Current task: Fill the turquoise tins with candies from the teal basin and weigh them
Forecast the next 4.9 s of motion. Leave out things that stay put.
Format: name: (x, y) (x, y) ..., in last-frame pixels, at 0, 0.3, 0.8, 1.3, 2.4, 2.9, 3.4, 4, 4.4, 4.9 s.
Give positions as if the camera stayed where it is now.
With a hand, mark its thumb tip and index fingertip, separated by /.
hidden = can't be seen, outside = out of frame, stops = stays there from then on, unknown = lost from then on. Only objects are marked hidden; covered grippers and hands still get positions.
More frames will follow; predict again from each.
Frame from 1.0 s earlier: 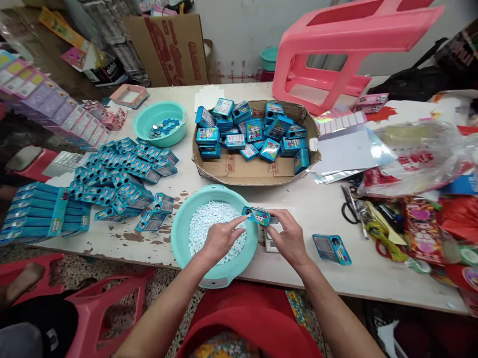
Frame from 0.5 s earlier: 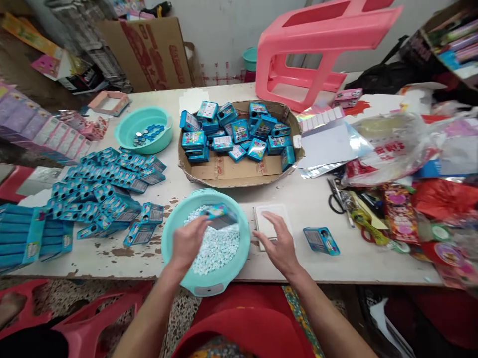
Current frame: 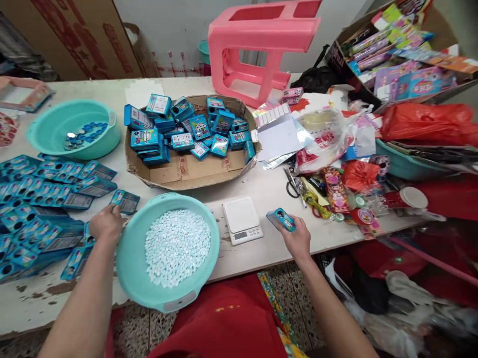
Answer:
turquoise candy tin: (143, 210) (125, 205) stops
turquoise candy tin: (282, 220) (246, 214) (246, 214) (238, 215) (203, 237) (248, 212) stops
turquoise candy tin: (144, 138) (144, 138) (144, 138) (144, 138) (144, 138) (145, 138) (151, 134) (261, 242) (280, 245) (278, 241)
right hand: (276, 222)/(284, 217) (244, 219)/(248, 209) (277, 219)/(276, 213) (234, 224)/(240, 214) (201, 249)/(205, 232) (249, 216)/(255, 206) (293, 224)/(295, 217) (271, 250)/(278, 238) (290, 252)/(298, 244) (286, 244)/(292, 236)

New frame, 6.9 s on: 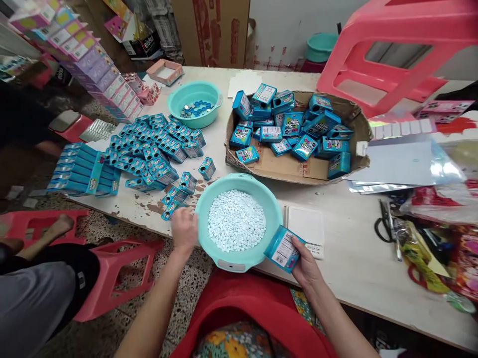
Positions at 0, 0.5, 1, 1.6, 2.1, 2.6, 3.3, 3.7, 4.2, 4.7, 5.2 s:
turquoise candy tin: (284, 249) (273, 242) (292, 235) (261, 228) (252, 232) (251, 231) (251, 229) (251, 229) (271, 213) (257, 212) (245, 227)
left hand: (198, 215)/(194, 208) (257, 243)/(245, 232) unknown
right hand: (291, 237)/(287, 234) (288, 234)/(283, 230) (298, 233)/(299, 229) (258, 235)/(263, 224) (252, 237)/(253, 226) (249, 237)/(251, 225) (248, 237)/(250, 225) (246, 237)/(248, 225) (269, 217)/(276, 208) (256, 216)/(262, 207) (246, 230)/(249, 220)

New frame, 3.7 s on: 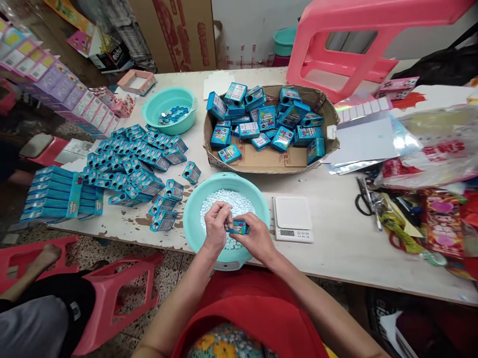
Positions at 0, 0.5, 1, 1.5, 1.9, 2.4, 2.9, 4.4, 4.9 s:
turquoise candy tin: (237, 227) (254, 208) (241, 209) (233, 226) (237, 222) (236, 221) (235, 219) (300, 208) (300, 208)
turquoise candy tin: (229, 154) (229, 154) (229, 154) (229, 154) (229, 154) (229, 154) (229, 154) (254, 234) (241, 221)
left hand: (227, 205)/(227, 210) (251, 225)/(251, 218) (232, 242)/(230, 240) (216, 204)/(218, 209) (215, 196)/(216, 204) (219, 192)/(222, 203) (220, 188)/(223, 199) (267, 216)/(270, 214) (232, 231)/(225, 224)
right hand: (232, 235)/(232, 223) (251, 212)/(257, 202) (240, 213)/(244, 203) (232, 228)/(233, 218) (232, 229)/(234, 218) (233, 226)/(235, 215) (232, 222)/(234, 212) (261, 229)/(263, 208) (247, 227)/(252, 217)

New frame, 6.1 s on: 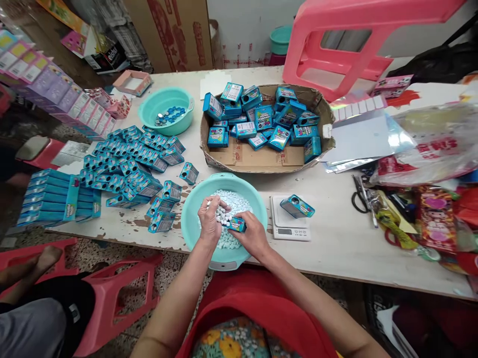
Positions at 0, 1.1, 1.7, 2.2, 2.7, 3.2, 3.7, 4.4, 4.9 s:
turquoise candy tin: (235, 224) (235, 226) (242, 213) (235, 218) (230, 223) (240, 221) (245, 222) (241, 223) (247, 221)
right hand: (231, 229)/(233, 220) (231, 231)/(234, 221) (240, 217)/(244, 209) (232, 224)/(236, 215) (228, 227)/(230, 217) (234, 227)/(237, 217) (239, 227)/(241, 217) (234, 228)/(238, 218) (242, 229)/(246, 217)

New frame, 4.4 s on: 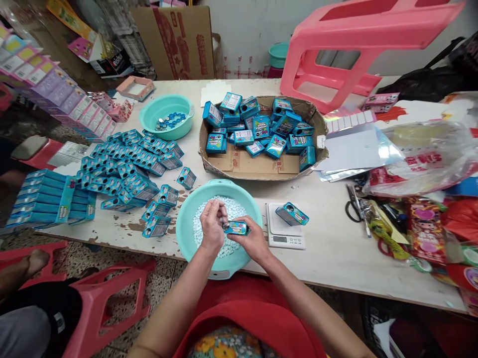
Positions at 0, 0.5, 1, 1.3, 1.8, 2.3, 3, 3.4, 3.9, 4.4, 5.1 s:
turquoise candy tin: (292, 214) (292, 214) (292, 214) (292, 214) (292, 214) (292, 214) (297, 210) (299, 212) (305, 209) stops
turquoise candy tin: (235, 228) (241, 226) (245, 229) (260, 240) (336, 252) (349, 251) (341, 255) (337, 253) (336, 249) stops
left hand: (217, 201)/(222, 206) (220, 234)/(217, 232) (219, 222)/(218, 230) (228, 212)/(228, 220) (300, 206)/(295, 206) (295, 188)/(290, 193) (294, 209)/(290, 206) (301, 211)/(294, 204) (300, 196)/(294, 200) (309, 198)/(298, 199) (299, 198)/(300, 196)
right hand: (229, 233)/(233, 223) (236, 234)/(241, 222) (239, 238)/(246, 225) (255, 249)/(261, 235) (330, 255)/(336, 248) (344, 253)/(351, 248) (337, 255)/(344, 250) (332, 254)/(339, 249) (332, 249)/(338, 245) (332, 249)/(338, 245) (329, 246)/(336, 243)

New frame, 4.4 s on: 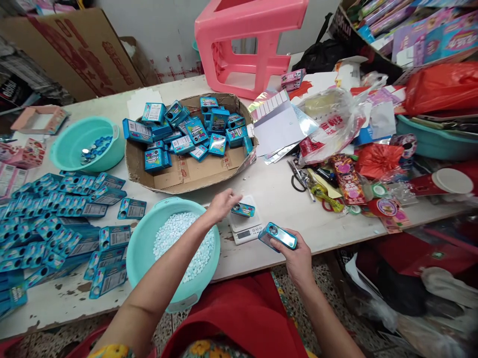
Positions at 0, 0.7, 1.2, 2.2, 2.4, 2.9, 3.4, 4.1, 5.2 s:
turquoise candy tin: (243, 210) (243, 210) (244, 209) (156, 194) (82, 213) (104, 217) stops
turquoise candy tin: (278, 237) (276, 235) (273, 234) (260, 234) (248, 233) (212, 242) (233, 224) (181, 256) (244, 212)
left hand: (242, 198)/(236, 200) (234, 201)/(236, 198) (234, 207)/(243, 203) (143, 210)/(143, 209) (80, 220)/(78, 221) (142, 237)/(143, 239) (193, 274)/(189, 273) (138, 242)/(148, 259) (170, 235)/(171, 237)
right hand: (273, 239)/(281, 231) (270, 238)/(279, 229) (267, 237)/(276, 229) (252, 237)/(263, 226) (238, 239)/(249, 226) (203, 253)/(211, 235) (223, 232)/(234, 220) (174, 267)/(174, 254) (269, 219)/(272, 211)

